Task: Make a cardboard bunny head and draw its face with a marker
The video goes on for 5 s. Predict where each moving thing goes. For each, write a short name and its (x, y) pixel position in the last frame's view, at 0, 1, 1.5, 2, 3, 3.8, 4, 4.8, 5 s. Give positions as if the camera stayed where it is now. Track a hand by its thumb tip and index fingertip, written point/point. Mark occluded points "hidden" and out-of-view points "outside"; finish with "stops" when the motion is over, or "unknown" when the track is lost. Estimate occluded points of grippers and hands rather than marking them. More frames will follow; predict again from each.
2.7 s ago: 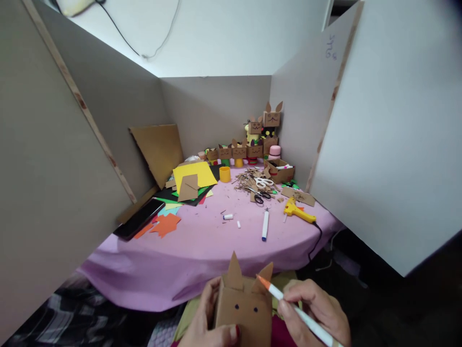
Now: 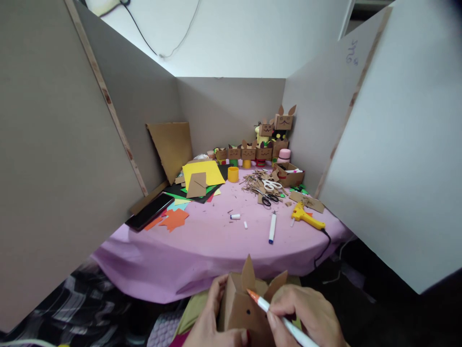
white marker with orange tip: (286, 322) (289, 310) (294, 307) (289, 312) (290, 318) (298, 305) (298, 305) (299, 310) (297, 309)
left hand: (243, 335)/(238, 278) (246, 335)/(241, 279) (246, 338)/(240, 279) (245, 337)/(239, 278) (247, 336)/(242, 278) (245, 337)/(241, 279) (246, 337)/(238, 277) (243, 315)/(239, 294) (240, 315)/(239, 281)
right hand: (276, 306)/(279, 327) (272, 288)/(272, 300) (275, 286)/(273, 297) (273, 294)/(275, 307) (278, 303)/(280, 323) (277, 285)/(276, 294) (277, 285)/(277, 297) (276, 289)/(279, 303) (270, 288)/(273, 303)

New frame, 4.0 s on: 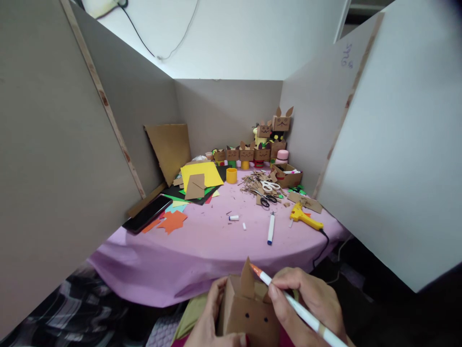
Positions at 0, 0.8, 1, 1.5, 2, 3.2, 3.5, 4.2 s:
cardboard bunny head: (248, 316) (250, 318) (252, 319) (251, 322) (252, 326) stops
white marker with orange tip: (297, 307) (298, 311) (296, 311) (282, 307) (278, 305) (284, 330) (290, 320) (281, 306)
left hand: (245, 340)/(237, 280) (243, 318)/(238, 296) (239, 317)/(238, 283) (241, 323)/(244, 288) (244, 327)/(245, 286) stops
right hand: (276, 286)/(276, 299) (275, 290)/(278, 305) (269, 290)/(272, 305) (260, 291)/(260, 298) (258, 288)/(258, 298) (269, 313)/(269, 333) (271, 302)/(275, 321) (260, 288)/(258, 297)

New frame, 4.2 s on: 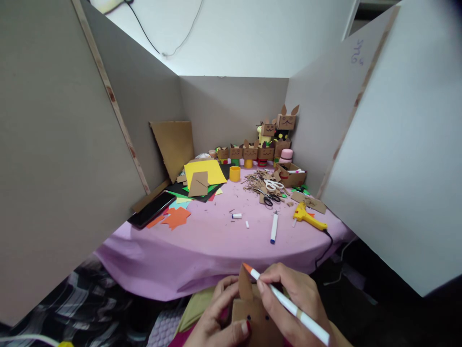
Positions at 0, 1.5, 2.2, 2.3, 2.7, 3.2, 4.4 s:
white marker with orange tip: (286, 303) (294, 325) (298, 313) (296, 311) (287, 297) (298, 324) (293, 310)
right hand: (264, 284)/(262, 293) (281, 311)/(281, 326) (271, 295)/(272, 306) (270, 292)/(270, 304) (265, 282)/(263, 289) (281, 309)/(283, 324) (269, 293)/(269, 305)

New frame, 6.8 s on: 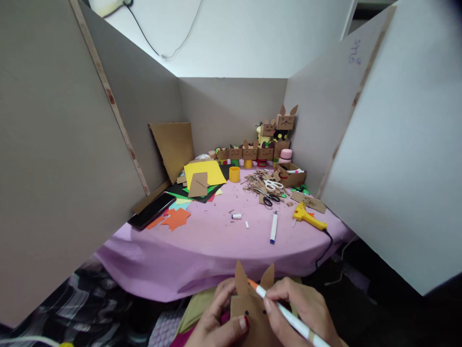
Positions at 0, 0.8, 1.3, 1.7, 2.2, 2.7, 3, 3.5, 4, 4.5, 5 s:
cardboard bunny head: (256, 319) (248, 308) (250, 313) (251, 313) (252, 316) (254, 318) stops
left hand: (245, 319)/(246, 283) (235, 300)/(229, 270) (239, 306)/(239, 278) (240, 308)/(239, 277) (240, 309)/(240, 280) (243, 316)/(244, 282) (246, 319)/(246, 284) stops
right hand: (271, 298)/(271, 311) (270, 299)/(273, 311) (268, 300)/(271, 314) (270, 301)/(271, 316) (268, 300)/(268, 313) (270, 294)/(271, 307) (266, 291)/(266, 301) (266, 292)/(265, 301) (267, 290)/(267, 300) (268, 291)/(268, 304) (271, 293)/(273, 307)

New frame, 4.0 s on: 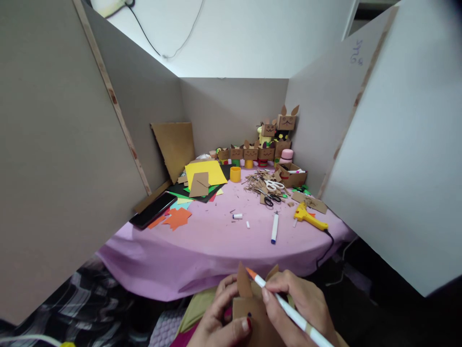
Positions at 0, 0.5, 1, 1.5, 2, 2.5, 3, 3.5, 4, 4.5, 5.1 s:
white marker with orange tip: (289, 309) (288, 311) (289, 312) (288, 314) (290, 318) (289, 317) (293, 318) (298, 318) (301, 314) stops
left hand: (247, 321)/(250, 285) (248, 322)/(249, 286) (246, 320)/(247, 285) (246, 321)/(248, 286) (245, 321)/(246, 287) (245, 321)/(248, 284) (245, 320)/(245, 286) (242, 313)/(243, 280) stops
right hand: (269, 290)/(269, 299) (269, 290)/(269, 303) (272, 293)/(274, 306) (270, 294)/(272, 309) (273, 297)/(275, 312) (276, 300)/(276, 316) (275, 301)/(277, 317) (286, 305)/(289, 318) (282, 298)/(285, 311) (284, 296)/(286, 307) (285, 295)/(285, 306)

